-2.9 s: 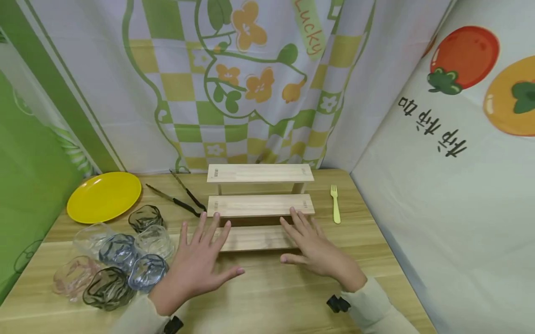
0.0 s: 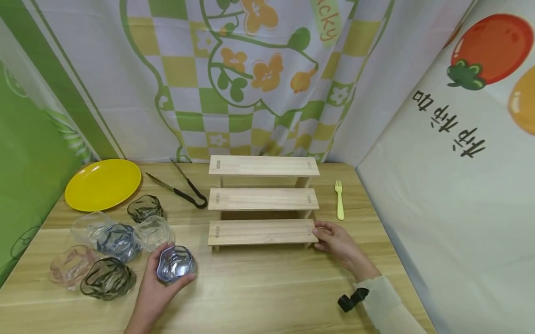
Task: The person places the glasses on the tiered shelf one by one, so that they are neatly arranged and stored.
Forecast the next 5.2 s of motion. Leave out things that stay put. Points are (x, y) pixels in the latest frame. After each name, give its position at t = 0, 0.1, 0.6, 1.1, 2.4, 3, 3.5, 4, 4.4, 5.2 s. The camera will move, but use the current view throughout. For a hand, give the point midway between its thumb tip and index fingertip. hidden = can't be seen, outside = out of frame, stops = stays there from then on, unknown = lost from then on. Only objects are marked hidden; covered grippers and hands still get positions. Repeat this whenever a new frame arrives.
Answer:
blue glass: (176, 264) (176, 265) (179, 264) (185, 239) (307, 154) stops
clear glass: (154, 233) (154, 233) (154, 233) (154, 233) (154, 233) (154, 233) (154, 233) (159, 233) (171, 240) (176, 242)
left hand: (186, 257) (187, 256) (191, 257) (200, 234) (319, 146) (303, 148) (215, 199) (171, 224) (177, 228) (184, 232)

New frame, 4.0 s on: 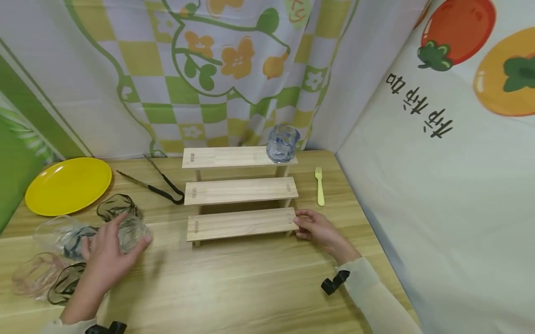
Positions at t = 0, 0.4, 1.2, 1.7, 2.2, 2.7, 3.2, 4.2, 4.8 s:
clear glass: (132, 233) (146, 239) (151, 241) (152, 240) (151, 241) (149, 225) (162, 167) (205, 144) (206, 144)
left hand: (144, 223) (151, 227) (160, 230) (160, 234) (160, 233) (159, 215) (175, 159) (215, 134) (186, 147)

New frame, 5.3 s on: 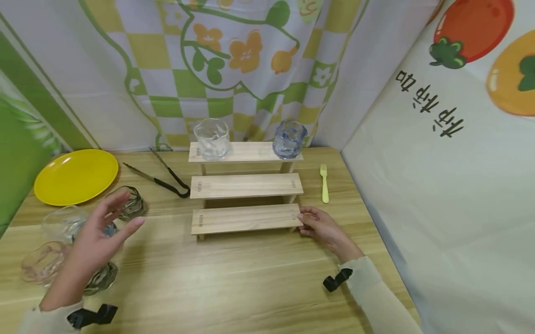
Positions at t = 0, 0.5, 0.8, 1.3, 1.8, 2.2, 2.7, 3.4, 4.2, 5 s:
smoky dark glass: (102, 276) (102, 276) (102, 276) (92, 276) (93, 276) (97, 273) (100, 271) (111, 267) (244, 180) (284, 172)
left hand: (140, 204) (103, 242) (104, 246) (103, 252) (107, 261) (110, 261) (108, 263) (122, 257) (255, 176) (293, 166)

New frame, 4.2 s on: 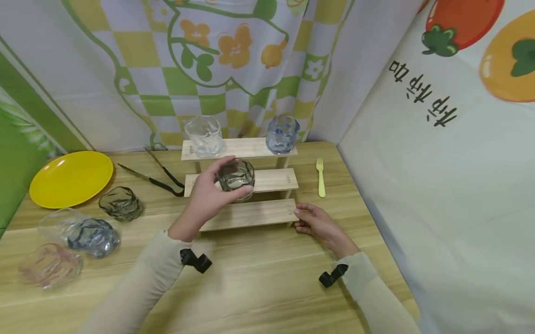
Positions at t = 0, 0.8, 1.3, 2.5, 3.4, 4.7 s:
smoky dark glass: (236, 177) (278, 168) (283, 168) stops
blue glass: (93, 238) (93, 238) (93, 238) (93, 238) (108, 239) (111, 242)
left hand: (248, 173) (287, 161) (292, 163) (131, 217) (113, 229) (116, 236)

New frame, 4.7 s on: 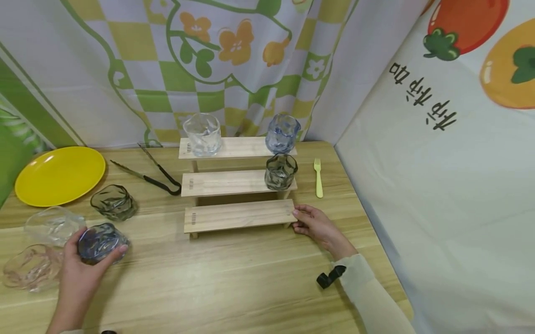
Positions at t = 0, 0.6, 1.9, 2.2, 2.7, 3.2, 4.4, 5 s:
blue glass: (103, 243) (105, 242) (199, 173) stops
smoky dark glass: (114, 202) (114, 202) (114, 202) (114, 202) (114, 202) (114, 202) (122, 206) (122, 210)
left hand: (109, 237) (114, 236) (209, 165) (210, 165) (210, 167) (162, 173) (128, 198) (129, 203)

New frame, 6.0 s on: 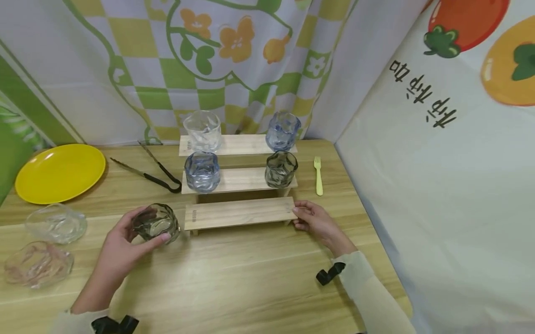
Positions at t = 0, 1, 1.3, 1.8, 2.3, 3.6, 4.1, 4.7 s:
smoky dark glass: (156, 224) (275, 204) (278, 205) stops
pink glass: (38, 264) (38, 264) (38, 264) (38, 264) (38, 264) (42, 266) (42, 267) (66, 260)
left hand: (167, 218) (284, 203) (286, 202) (276, 205) (189, 226) (46, 246) (52, 254) (77, 250)

